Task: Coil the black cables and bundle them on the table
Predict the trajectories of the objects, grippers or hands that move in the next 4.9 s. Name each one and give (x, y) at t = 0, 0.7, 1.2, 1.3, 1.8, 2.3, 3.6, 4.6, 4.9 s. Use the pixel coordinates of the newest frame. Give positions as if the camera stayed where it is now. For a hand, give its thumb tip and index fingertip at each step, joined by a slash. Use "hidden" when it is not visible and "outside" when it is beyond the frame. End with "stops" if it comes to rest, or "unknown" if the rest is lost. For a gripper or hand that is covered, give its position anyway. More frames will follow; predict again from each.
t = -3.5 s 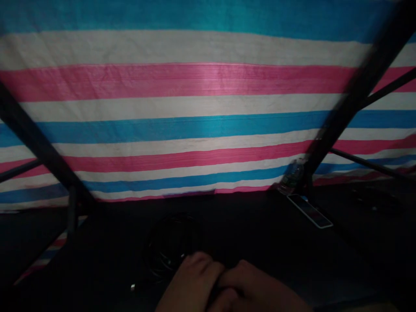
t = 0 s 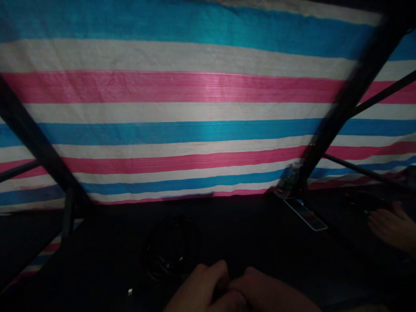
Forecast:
black cable: hidden (224, 227) (244, 229) stops
black cable: (172, 244) (172, 244) (172, 244) (172, 244) (172, 244) (172, 244) (177, 231) (196, 215) (192, 216)
right hand: (235, 308)/outside (256, 235)/(253, 226) (263, 218)/(260, 215) (262, 218)/(258, 214) (263, 219)/(258, 214) (277, 219)/(272, 218) (195, 219)/(193, 218) (221, 205)/(217, 211) (211, 207)/(209, 213)

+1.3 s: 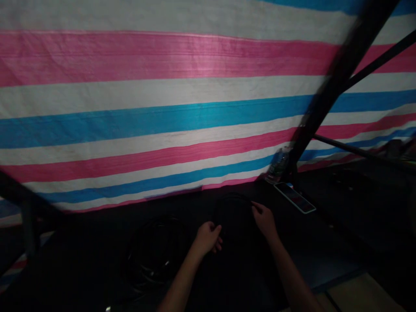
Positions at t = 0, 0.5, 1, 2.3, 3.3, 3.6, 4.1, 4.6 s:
black cable: (156, 246) (156, 246) (156, 246) (160, 235) (179, 216) (176, 217) (172, 217) (162, 213)
left hand: (222, 224)/(219, 230) (219, 219)/(215, 210) (185, 232)/(189, 231) (159, 213)/(160, 213) (160, 216)/(162, 204) (165, 209)/(170, 210) (159, 211)/(160, 212) (143, 206)/(144, 209)
right hand: (253, 207)/(249, 203) (254, 208)/(249, 203) (268, 206)/(263, 205) (183, 217)/(182, 216) (210, 200)/(206, 206) (199, 203)/(197, 209) (195, 205)/(194, 204) (184, 216)/(184, 216)

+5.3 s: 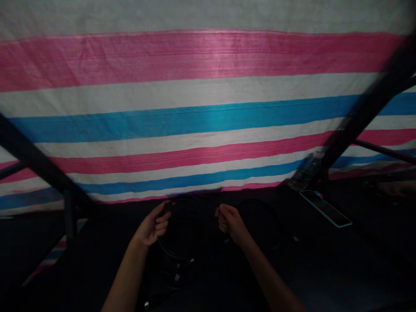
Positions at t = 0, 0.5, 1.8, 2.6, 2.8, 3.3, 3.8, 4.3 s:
black cable: (185, 221) (188, 234) (197, 235) (207, 220) (206, 220) (194, 221) (202, 218) (195, 222)
left hand: (167, 204)/(172, 204) (175, 221)/(178, 226) (190, 213)/(181, 227) (178, 209)/(168, 223) (178, 208)/(171, 222) (158, 201)/(162, 215) (170, 203)/(165, 219) (178, 208)/(173, 223)
right hand: (220, 205)/(217, 216) (221, 204)/(213, 214) (217, 209)/(224, 222) (264, 201)/(261, 207) (261, 199)/(257, 203) (229, 206)/(231, 218) (239, 203)/(235, 210) (216, 222)/(216, 230)

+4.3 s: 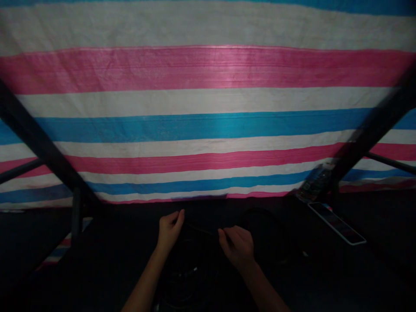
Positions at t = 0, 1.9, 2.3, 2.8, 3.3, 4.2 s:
black cable: (200, 229) (209, 244) (192, 227) (211, 227) (221, 227) (205, 230)
left hand: (184, 213)/(178, 228) (203, 224)/(197, 238) (195, 217)/(190, 233) (191, 213)/(183, 228) (191, 213)/(182, 226) (198, 219)/(188, 233)
right hand: (222, 231)/(222, 239) (266, 273)/(264, 275) (193, 224)/(193, 237) (243, 217)/(250, 233) (287, 218)/(294, 235) (214, 232)/(218, 244)

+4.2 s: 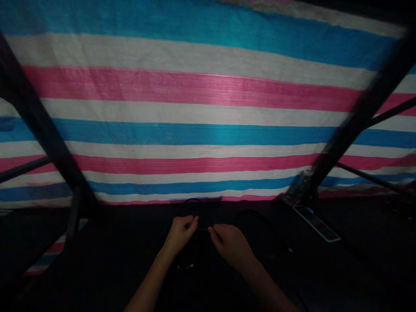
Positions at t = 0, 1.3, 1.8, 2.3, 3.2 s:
black cable: (203, 227) (227, 227) (225, 228) (217, 230) (213, 229)
left hand: (196, 217)/(186, 230) (188, 217)/(176, 229) (182, 215)/(173, 228) (172, 210)/(163, 226) (192, 219)/(185, 234)

